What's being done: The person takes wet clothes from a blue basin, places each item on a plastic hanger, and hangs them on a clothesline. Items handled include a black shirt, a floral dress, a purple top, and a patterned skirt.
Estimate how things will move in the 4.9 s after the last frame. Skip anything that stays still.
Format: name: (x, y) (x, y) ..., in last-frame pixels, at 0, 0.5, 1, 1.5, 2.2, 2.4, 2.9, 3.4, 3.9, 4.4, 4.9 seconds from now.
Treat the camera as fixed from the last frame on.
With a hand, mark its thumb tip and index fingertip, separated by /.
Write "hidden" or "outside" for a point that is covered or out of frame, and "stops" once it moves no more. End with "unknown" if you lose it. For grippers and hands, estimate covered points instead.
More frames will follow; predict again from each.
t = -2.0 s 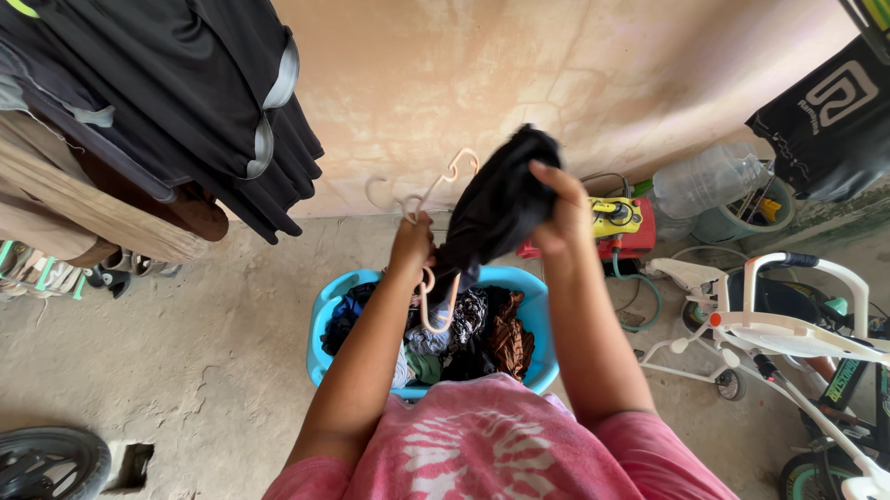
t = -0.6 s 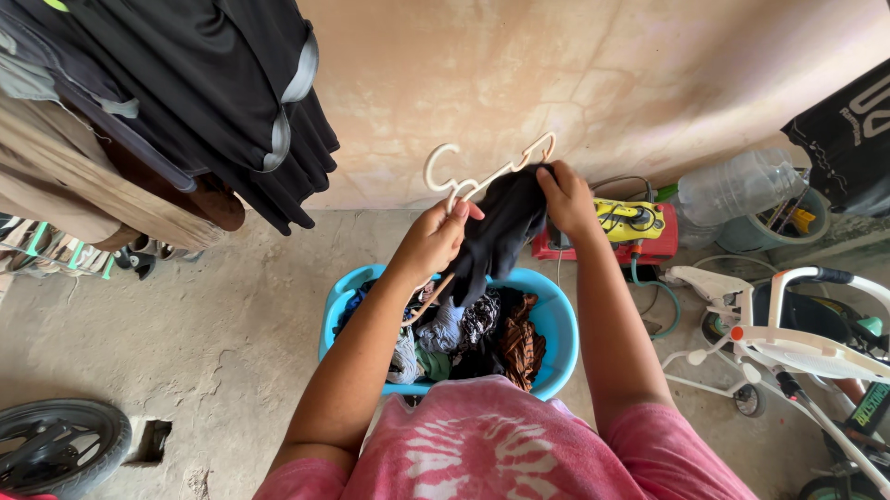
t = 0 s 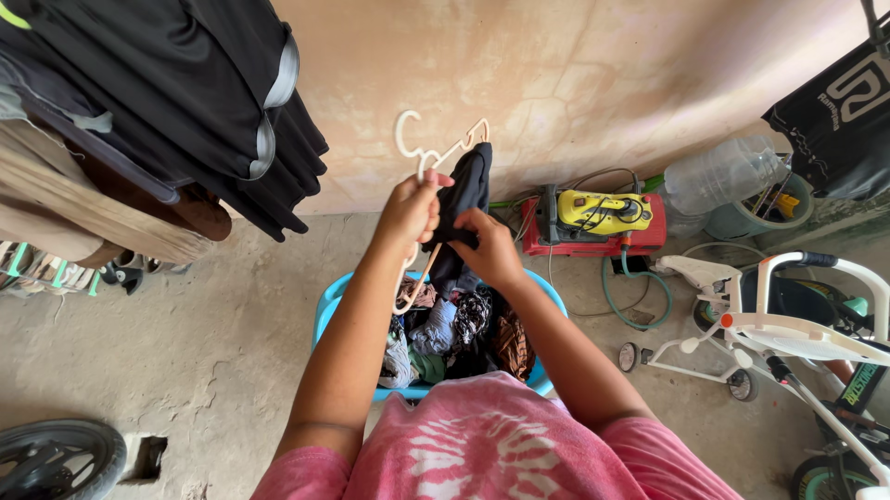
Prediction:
black shirt: (464, 208) (477, 207) (459, 202) (458, 213) (470, 232) (408, 188) (344, 157) (265, 43) (269, 79) (292, 143) (292, 143)
cream plastic hanger: (427, 164) (449, 162) (431, 159) (440, 164) (446, 176) (429, 177) (348, 90) outside outside outside outside
left hand: (433, 171)/(448, 186) (453, 170)/(469, 180) (436, 168)/(451, 177) (443, 177)/(461, 185) (450, 184)/(465, 197) (440, 179)/(443, 202) (331, 175)/(328, 156) (282, 213)/(248, 187) (275, 207)/(235, 173) (320, 209)/(284, 173) (418, 274)/(407, 242)
right hand: (454, 244)/(461, 223) (471, 282)/(487, 252) (425, 285)/(424, 274) (495, 187)/(509, 165) (490, 159)/(501, 153) (458, 263)/(458, 236) (384, 203)/(365, 179) (235, 5)/outside outside (326, 132)/(350, 92) (504, 281)/(519, 265)

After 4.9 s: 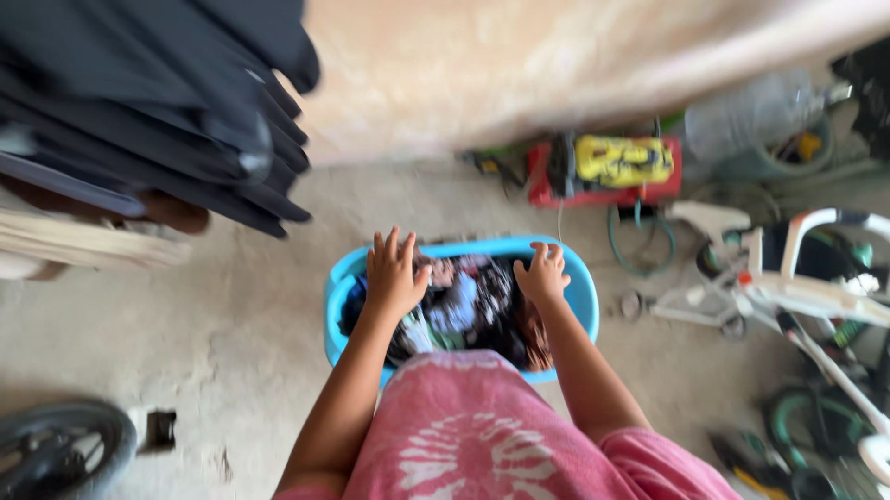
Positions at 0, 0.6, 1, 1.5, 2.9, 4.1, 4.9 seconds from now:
black floral dress: (494, 292) (494, 292) (491, 280) (508, 271) (597, 348) (511, 320) (560, 313)
left hand: (427, 270)/(412, 234) (443, 336)/(430, 313) (436, 332)/(424, 310) (479, 306)/(465, 283) (529, 247)/(518, 239) (408, 186)/(363, 113) (432, 227)/(399, 219)
right hand: (517, 265)/(534, 246) (480, 311)/(498, 291) (479, 308)/(500, 305) (500, 293)/(493, 286) (539, 241)/(534, 247) (586, 288)/(613, 256) (628, 174)/(632, 161)

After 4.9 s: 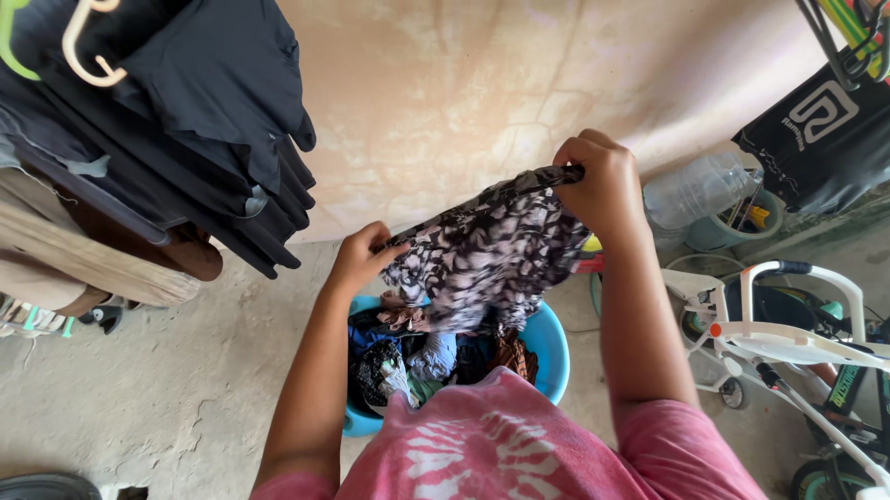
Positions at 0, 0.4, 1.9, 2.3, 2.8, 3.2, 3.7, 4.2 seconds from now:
black floral dress: (484, 250) (477, 250) (465, 228) (462, 233) (482, 254) (473, 230) (470, 243) (458, 236)
left hand: (412, 248)/(384, 244) (377, 279)/(353, 269) (407, 171)/(410, 157) (376, 177)/(356, 168) (436, 168)/(485, 182) (492, 204)/(498, 180) (470, 192)/(480, 179) (431, 190)/(421, 173)
right hand: (565, 181)/(564, 168) (612, 163)/(615, 154) (559, 214)/(568, 197) (578, 189)/(595, 173) (511, 237)/(505, 221) (479, 249)/(467, 241) (502, 234)/(481, 244) (551, 233)/(560, 227)

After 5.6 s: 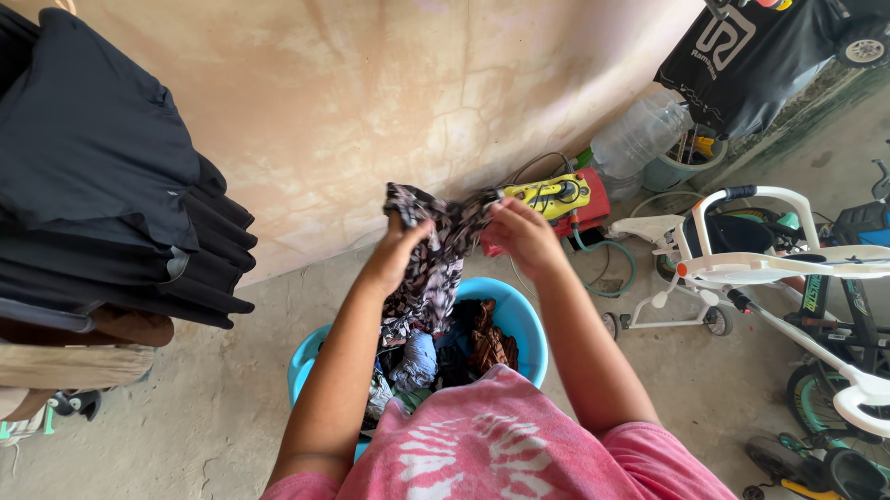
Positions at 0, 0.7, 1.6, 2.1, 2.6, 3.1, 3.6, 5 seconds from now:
black floral dress: (431, 257) (447, 265) (474, 270) (486, 277) (495, 278) (448, 252) (412, 273) (424, 257)
black plastic hanger: hidden hidden hidden hidden outside (585, 16) (464, 208) (444, 197)
left hand: (426, 222)/(409, 196) (456, 217)/(466, 216) (436, 222)/(422, 200) (500, 227)/(507, 227) (483, 186)/(480, 182) (399, 163)/(385, 160) (394, 183)/(383, 167) (407, 205)/(390, 215)
right hand: (497, 210)/(494, 213) (461, 225)/(461, 202) (534, 194)/(534, 187) (602, 163)/(613, 147) outside (682, 89)/(693, 90) (553, 222)/(564, 220) (478, 196)/(492, 185)

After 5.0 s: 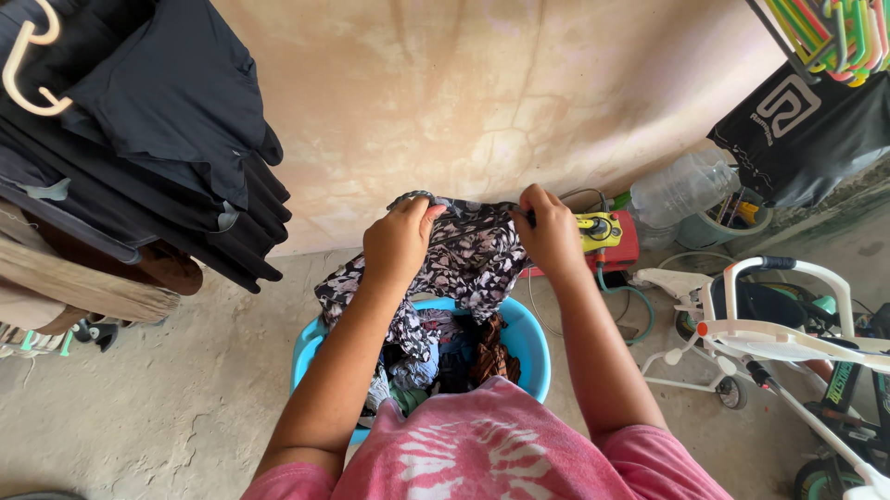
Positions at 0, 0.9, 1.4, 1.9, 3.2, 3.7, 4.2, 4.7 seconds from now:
black floral dress: (448, 261) (398, 260) (401, 258) (387, 279) (402, 311) (372, 257) (318, 192) (301, 137)
black plastic hanger: (480, 207) (375, 196) (398, 181) (373, 191) (389, 234) (407, 151) (361, 98) outside
left hand: (443, 207)/(424, 213) (346, 207)/(340, 197) (336, 228)/(316, 194) (370, 208)/(353, 222) (359, 246)/(367, 231) (307, 260)/(244, 253) (294, 196)/(273, 181) (199, 106)/(196, 91)
right hand: (513, 212)/(530, 205) (464, 199)/(476, 199) (481, 198)/(486, 202) (474, 206)/(471, 201) (421, 250)/(441, 240) (422, 181)/(453, 184) (378, 127)/(409, 131) (337, 19)/(348, 17)

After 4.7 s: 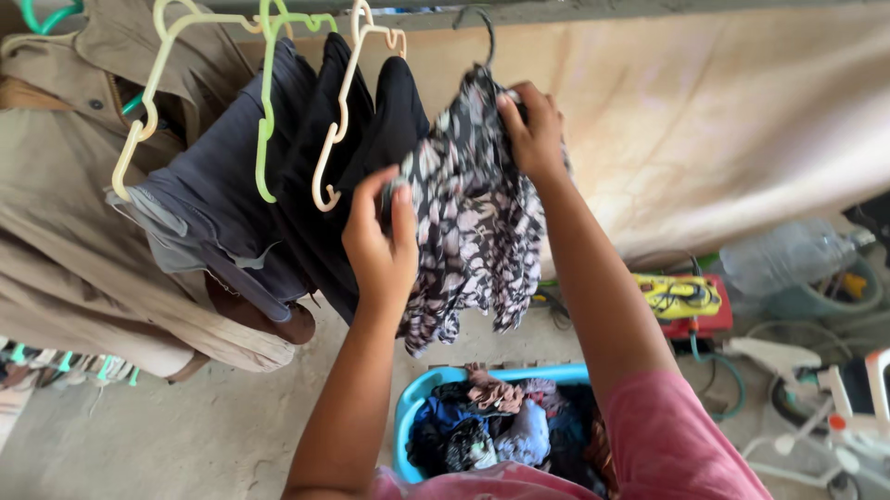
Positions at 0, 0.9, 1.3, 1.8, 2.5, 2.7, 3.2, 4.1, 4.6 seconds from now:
black floral dress: (466, 215) (419, 142) (421, 147) (409, 162) (422, 156) (417, 157) (413, 167) stops
left hand: (402, 192)/(397, 175) (462, 169)/(416, 139) (403, 177)/(398, 173) (443, 175)/(393, 181) (433, 222)/(425, 223) (431, 229)/(427, 227) (457, 198)/(453, 194) (464, 196)/(459, 192) (467, 192)/(465, 191)
right hand: (503, 101)/(509, 98) (441, 136)/(457, 113) (468, 160)/(477, 140) (457, 193)/(469, 171) (466, 191)/(475, 182) (469, 188)/(476, 181) (476, 180)/(476, 174) (477, 187)/(484, 176) (476, 184)/(477, 181)

